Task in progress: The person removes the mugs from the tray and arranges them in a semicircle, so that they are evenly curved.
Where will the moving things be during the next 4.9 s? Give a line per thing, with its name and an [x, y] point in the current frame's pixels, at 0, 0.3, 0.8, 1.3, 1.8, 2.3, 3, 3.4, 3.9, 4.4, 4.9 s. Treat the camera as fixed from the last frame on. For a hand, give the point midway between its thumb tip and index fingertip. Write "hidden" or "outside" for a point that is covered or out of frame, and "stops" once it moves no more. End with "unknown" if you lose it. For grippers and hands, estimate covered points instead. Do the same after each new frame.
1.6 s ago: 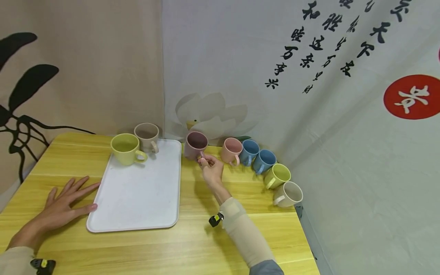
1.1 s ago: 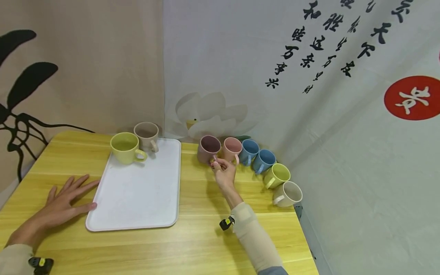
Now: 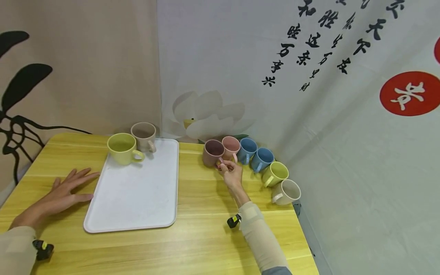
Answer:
right hand: [216, 164] [217, 165] [219, 166] [222, 165] [225, 163] [219, 156] [176, 152] [158, 150] [149, 148] [146, 149] [150, 151]

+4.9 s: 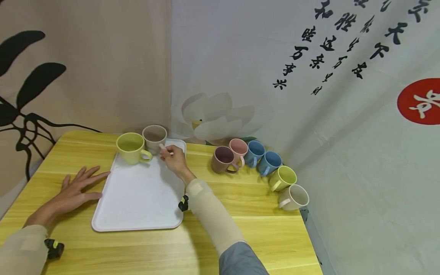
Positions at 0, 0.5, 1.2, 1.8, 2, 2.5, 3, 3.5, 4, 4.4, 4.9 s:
beige mug: [155, 139] [160, 143] [176, 151] [191, 162] [198, 164] [212, 172] [219, 178] [221, 178] stops
right hand: [158, 151] [166, 154] [184, 163] [200, 174] [206, 177] [221, 182] [229, 187] [230, 186] [232, 183] [232, 182] [233, 180]

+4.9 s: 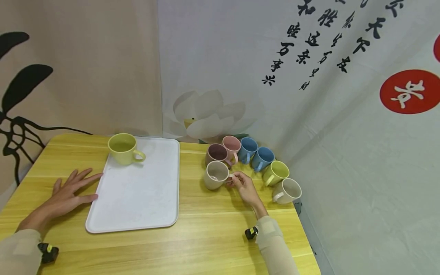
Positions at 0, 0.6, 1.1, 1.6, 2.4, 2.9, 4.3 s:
right hand: [227, 177] [226, 176] [226, 174] [232, 167] [179, 163] [152, 159] [131, 158]

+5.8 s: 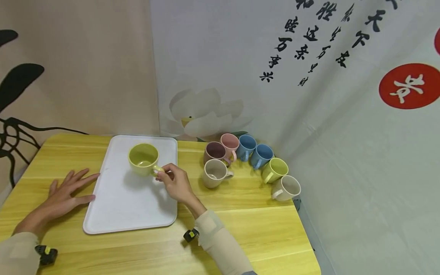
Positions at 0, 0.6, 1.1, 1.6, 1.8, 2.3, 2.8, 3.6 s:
wide yellow-green mug: [144, 159] [161, 167] [181, 172] [197, 182] [203, 186] [213, 195] [218, 195] [220, 195]
right hand: [154, 173] [174, 180] [193, 185] [209, 191] [215, 193] [225, 199] [230, 198] [231, 194]

